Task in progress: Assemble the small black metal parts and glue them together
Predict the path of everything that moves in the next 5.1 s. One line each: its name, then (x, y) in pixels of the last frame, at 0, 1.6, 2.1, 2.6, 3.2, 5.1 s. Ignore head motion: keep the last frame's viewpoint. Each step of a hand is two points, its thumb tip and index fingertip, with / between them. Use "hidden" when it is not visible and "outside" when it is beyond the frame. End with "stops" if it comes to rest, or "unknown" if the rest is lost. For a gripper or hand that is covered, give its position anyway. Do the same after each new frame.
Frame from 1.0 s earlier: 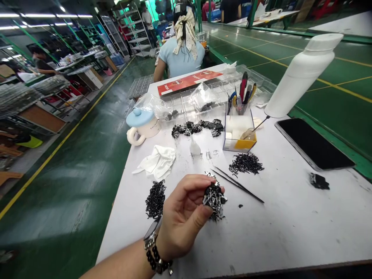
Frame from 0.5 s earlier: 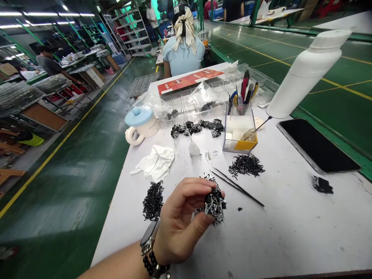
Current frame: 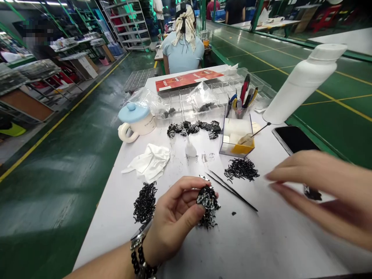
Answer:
small black and silver metal assembly: (207, 199) (215, 202) (204, 191) (219, 199) (214, 207) (219, 213)
left hand: (202, 208)/(207, 187) (205, 217)/(208, 198) unknown
right hand: (270, 196)/(256, 189) (234, 214)/(222, 209) (218, 210)/(209, 205) (233, 214)/(222, 206) (234, 219)/(223, 209) (244, 214)/(233, 220)

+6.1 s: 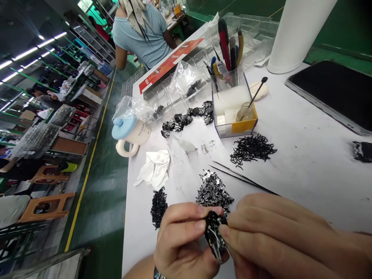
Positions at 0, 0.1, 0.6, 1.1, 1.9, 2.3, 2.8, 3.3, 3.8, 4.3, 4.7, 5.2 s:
small black and silver metal assembly: (216, 234) (215, 235) (216, 237) (220, 248) (215, 251) (215, 248) (218, 242) (218, 237) (220, 230) (219, 230) (221, 234) (220, 233)
left hand: (223, 253)/(211, 230) (224, 258)/(211, 233) (228, 261)/(211, 236) (238, 274)/(217, 243) outside/(211, 243) (228, 276)/(209, 248) (232, 268)/(215, 236) (232, 261)/(218, 229) (230, 252)/(219, 222) (232, 253)/(220, 220) (232, 259)/(220, 227) (230, 258)/(220, 223)

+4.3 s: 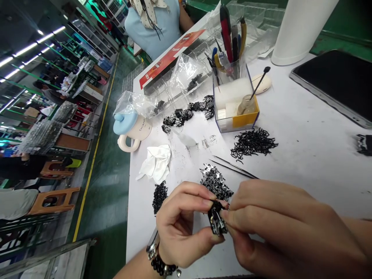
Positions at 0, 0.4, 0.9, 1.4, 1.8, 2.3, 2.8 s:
small black and silver metal assembly: (217, 219) (218, 222) (218, 222) (219, 233) (219, 231) (220, 235) (219, 235)
left hand: (229, 240)/(218, 209) (228, 245)/(217, 215) (227, 245)/(218, 212) (236, 258)/(218, 223) (235, 257)/(221, 221) (244, 269)/(224, 223) (236, 253)/(217, 226)
right hand: (236, 215)/(225, 227) (239, 218)/(241, 243) (238, 226)/(229, 240) (238, 237)/(232, 256) (232, 229)/(245, 253) (239, 231)/(243, 264) (240, 230)/(232, 262)

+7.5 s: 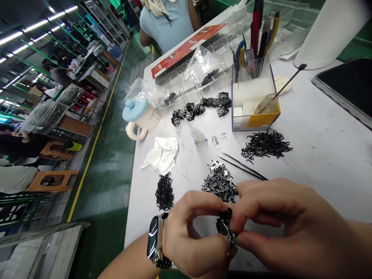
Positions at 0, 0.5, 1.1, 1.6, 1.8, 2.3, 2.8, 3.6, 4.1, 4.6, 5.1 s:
small black and silver metal assembly: (227, 229) (226, 219) (225, 208) (225, 206) (224, 205) (225, 208) (225, 212) (225, 210) (224, 206) (225, 195) (219, 185)
left hand: (226, 246)/(220, 256) (230, 238)/(225, 243) (230, 217)/(227, 208) (227, 214)/(223, 203) (226, 214)/(224, 204) (228, 218)/(223, 205) (229, 223)/(224, 208) (231, 225)/(226, 206) (227, 222)/(221, 205) (222, 204)/(222, 194) (214, 192)/(217, 179)
right hand: (238, 231)/(237, 239) (233, 225)/(231, 229) (226, 209)/(228, 205) (228, 189)/(225, 201) (231, 188)/(226, 203) (243, 201)/(241, 220) (250, 209)/(244, 225) (246, 204)/(240, 221) (259, 223)/(231, 218) (253, 219)/(227, 207) (237, 213)/(223, 194)

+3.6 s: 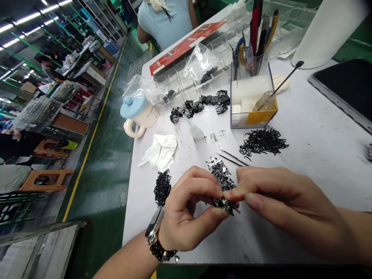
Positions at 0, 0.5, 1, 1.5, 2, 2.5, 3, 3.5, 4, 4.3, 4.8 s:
small black and silver metal assembly: (224, 203) (223, 199) (224, 188) (218, 180) (216, 180) (213, 181) (223, 183) (225, 183) (223, 181) (220, 181) (222, 186)
left hand: (229, 217)/(224, 198) (225, 214)/(220, 197) (221, 197)/(221, 186) (212, 186)/(216, 174) (213, 185)/(213, 175) (210, 187)/(210, 179) (221, 197)/(221, 183) (225, 198)/(224, 184) (225, 195)/(223, 184) (224, 195)/(221, 182) (225, 198)/(228, 182)
right hand: (244, 196)/(238, 213) (256, 214)/(229, 209) (250, 211)/(225, 200) (235, 207)/(221, 188) (234, 205)/(217, 188) (233, 175)/(224, 167) (221, 181)/(230, 170) (224, 181)/(230, 173) (225, 179)/(230, 170) (224, 185)/(229, 169) (220, 189)/(228, 170)

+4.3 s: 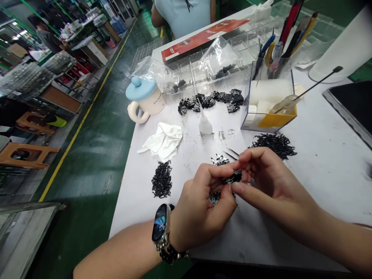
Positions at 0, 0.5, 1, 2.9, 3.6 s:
left hand: (234, 192)/(235, 177) (233, 195)/(246, 178) (233, 194)/(242, 177) (224, 181)/(224, 173) (230, 182)/(215, 165)
right hand: (234, 182)/(241, 166) (230, 185)/(240, 168) (232, 183)/(239, 168) (334, 124)/(334, 125) (354, 97)/(332, 114)

